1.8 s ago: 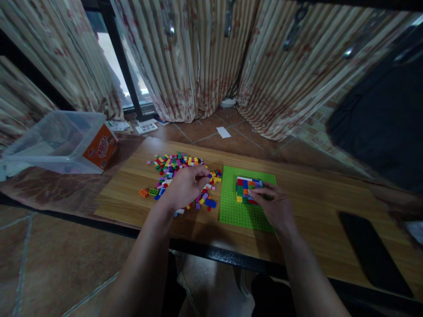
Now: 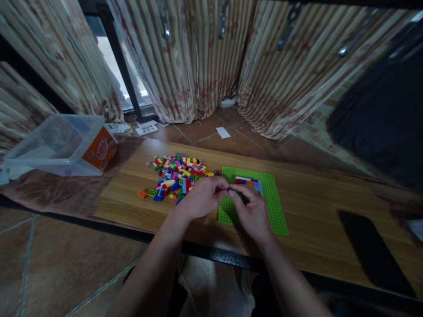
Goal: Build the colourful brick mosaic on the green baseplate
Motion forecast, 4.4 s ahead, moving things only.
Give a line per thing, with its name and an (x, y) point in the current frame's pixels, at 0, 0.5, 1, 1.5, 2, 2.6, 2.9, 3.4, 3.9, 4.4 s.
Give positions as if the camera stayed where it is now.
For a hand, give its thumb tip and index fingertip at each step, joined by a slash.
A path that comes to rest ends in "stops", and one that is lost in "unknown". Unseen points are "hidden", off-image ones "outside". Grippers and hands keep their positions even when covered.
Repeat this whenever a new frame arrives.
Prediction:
small purple brick: (229, 188) (231, 188) (229, 189) (224, 190) (212, 192) (212, 193) (211, 193) hidden hidden hidden
pink and green brick piece: hidden hidden hidden hidden hidden hidden (175, 172) (212, 184) (219, 183) (212, 175)
left hand: (225, 193)/(229, 196) (226, 192)/(229, 196) (228, 194)/(229, 198) (220, 195)/(220, 198) (205, 193)/(205, 193) (173, 177)/(178, 174) (173, 176)/(176, 173) (215, 190)/(215, 186) (223, 188)/(221, 191) (217, 180)/(213, 183)
right hand: (231, 192)/(227, 188) (234, 190)/(230, 187) (231, 192)/(229, 189) (224, 192)/(223, 190) (214, 194)/(211, 194) (214, 195)/(211, 195) (215, 194)/(211, 194) (219, 185)/(217, 184) (223, 185)/(222, 186) (248, 181)/(246, 181)

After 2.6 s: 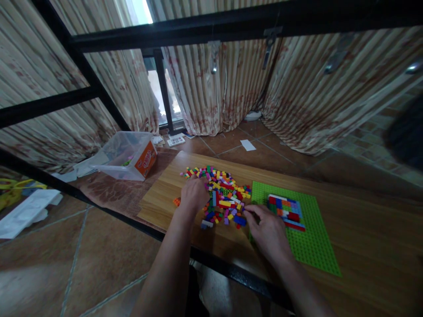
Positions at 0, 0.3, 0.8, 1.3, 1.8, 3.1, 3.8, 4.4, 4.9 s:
pink and green brick piece: hidden (207, 183) (246, 200) (255, 199) (247, 190) (238, 185) stops
left hand: (205, 188)/(209, 185) (205, 187)/(207, 184) (249, 206)/(249, 202) (259, 205)/(257, 208) (253, 196)/(248, 199) (242, 190)/(238, 191) stops
right hand: (246, 211)/(242, 210) (247, 210)/(242, 209) (254, 201)/(252, 199) (260, 202)/(257, 203) (288, 201)/(284, 201) (289, 211)/(288, 213) (288, 211)/(285, 217) (296, 209)/(293, 211) (291, 211)/(291, 213)

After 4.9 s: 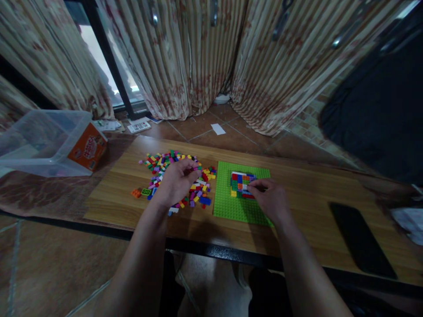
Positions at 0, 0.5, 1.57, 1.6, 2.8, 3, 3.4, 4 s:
left hand: (201, 173)/(199, 175) (201, 173)/(199, 175) (178, 177)/(181, 181) (178, 177)/(181, 182) (183, 192)/(185, 174) (180, 189)/(183, 173) (184, 184)/(184, 173) (186, 178)/(185, 166)
right hand: (249, 186)/(249, 188) (248, 185)/(249, 188) (247, 180)/(246, 182) (245, 181)/(243, 183) (218, 195)/(214, 200) (218, 195)/(214, 199) (210, 201)/(205, 202) (209, 202)/(204, 205)

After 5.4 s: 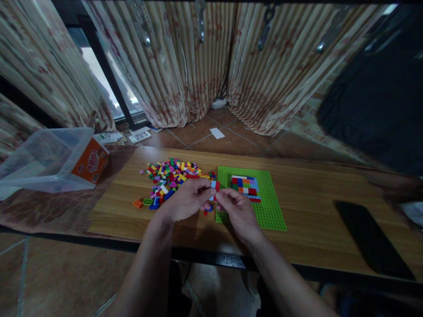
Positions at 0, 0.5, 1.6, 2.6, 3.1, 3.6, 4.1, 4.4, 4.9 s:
red and light blue brick piece: (215, 186) (216, 191) (214, 192) (208, 195) (206, 201) (205, 202) (208, 199) (209, 197) (216, 198)
left hand: (219, 192)/(213, 200) (219, 196)/(214, 206) (214, 200)/(212, 203) (180, 181)/(181, 190) (160, 171)/(164, 170) (171, 173)/(177, 165) (181, 171)/(187, 161) (182, 170)/(186, 160) (216, 191)/(221, 179)
right hand: (215, 193)/(216, 197) (213, 199)/(214, 201) (211, 195)/(213, 205) (210, 200)/(211, 196) (212, 200)/(207, 199) (210, 202)/(204, 202) (213, 203)/(206, 204) (214, 201)/(208, 202) (218, 188)/(215, 194)

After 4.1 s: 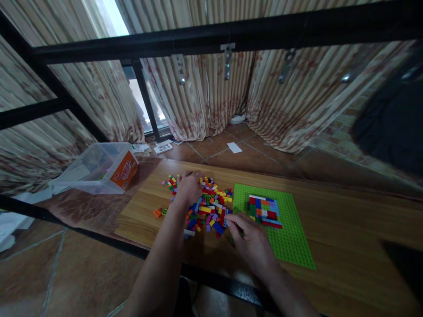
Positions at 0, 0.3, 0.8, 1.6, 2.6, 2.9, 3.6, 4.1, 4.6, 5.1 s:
long yellow brick: hidden hidden (231, 203) (221, 203) (270, 211) (271, 216) stops
left hand: (199, 184)/(205, 175) (200, 184)/(204, 175) (233, 210)/(239, 198) (224, 204)/(224, 201) (250, 214)/(254, 210) (263, 228)/(266, 217) (267, 235)/(265, 215) (266, 234)/(266, 215) stops
right hand: (229, 222)/(222, 222) (231, 221)/(224, 221) (235, 208)/(232, 213) (221, 216)/(216, 219) (273, 214)/(270, 212) (275, 218)/(273, 215) (280, 217)/(276, 213) stops

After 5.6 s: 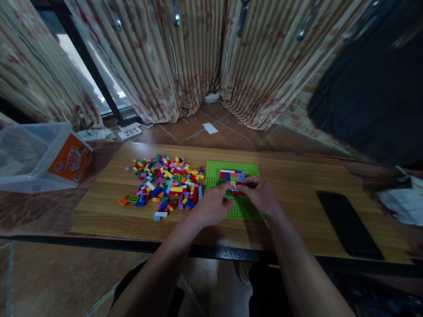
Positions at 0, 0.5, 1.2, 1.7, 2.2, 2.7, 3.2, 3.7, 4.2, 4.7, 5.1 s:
left hand: (234, 202)/(236, 188) (227, 196)/(229, 186) (205, 180)/(207, 173) (170, 165)/(171, 161) (156, 161)/(155, 159) (152, 162)/(153, 159) (150, 163)/(152, 160) (150, 163)/(152, 160) (152, 163)/(154, 161) (152, 164)/(153, 161) (172, 174)/(174, 171)
right hand: (238, 186)/(241, 186) (238, 185)/(240, 185) (242, 180)/(241, 183) (201, 199)/(198, 202) (188, 205)/(182, 205) (157, 212)/(167, 202) (163, 205)/(169, 202) (176, 205)/(171, 201) (160, 210)/(170, 201) (164, 203)/(168, 199) (174, 194)/(175, 190)

